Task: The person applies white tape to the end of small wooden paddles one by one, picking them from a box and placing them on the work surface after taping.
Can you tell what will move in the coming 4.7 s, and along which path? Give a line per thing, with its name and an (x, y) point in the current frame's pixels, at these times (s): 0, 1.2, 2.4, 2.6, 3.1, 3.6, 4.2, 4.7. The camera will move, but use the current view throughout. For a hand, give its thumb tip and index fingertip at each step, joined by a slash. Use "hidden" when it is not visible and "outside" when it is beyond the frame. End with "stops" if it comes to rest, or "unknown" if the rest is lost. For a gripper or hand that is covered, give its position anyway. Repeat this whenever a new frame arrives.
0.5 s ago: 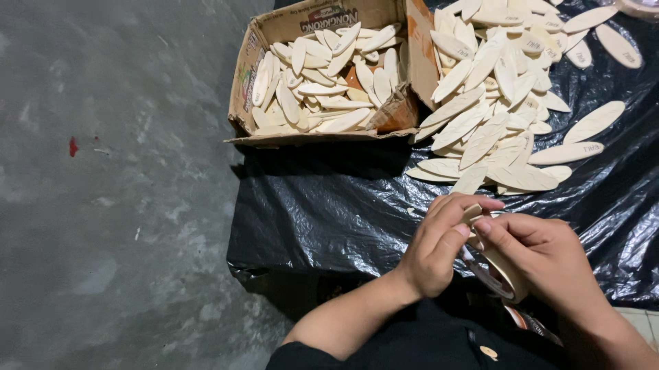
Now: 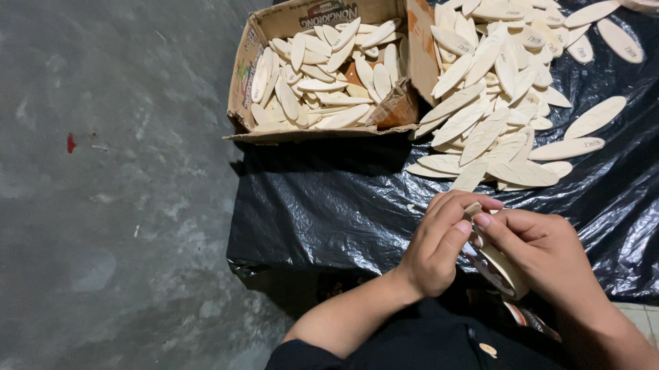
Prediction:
roll of white masking tape: (497, 267) (494, 271) (488, 289) (496, 292) (483, 285) (486, 297) (493, 297) (500, 292)
left hand: (466, 224)/(495, 208) (474, 215)/(496, 211) (467, 202)/(487, 203) (469, 206)/(482, 228) (468, 201)/(485, 193) (474, 207)/(492, 196) (466, 199)/(487, 188) (493, 214)/(497, 197)
right hand: (480, 221)/(486, 249) (480, 223)/(489, 254) (472, 224)/(477, 256) (475, 222)/(481, 253) (468, 234)/(477, 256) (472, 232)/(481, 261) (470, 232)/(470, 258) (484, 226)/(475, 245)

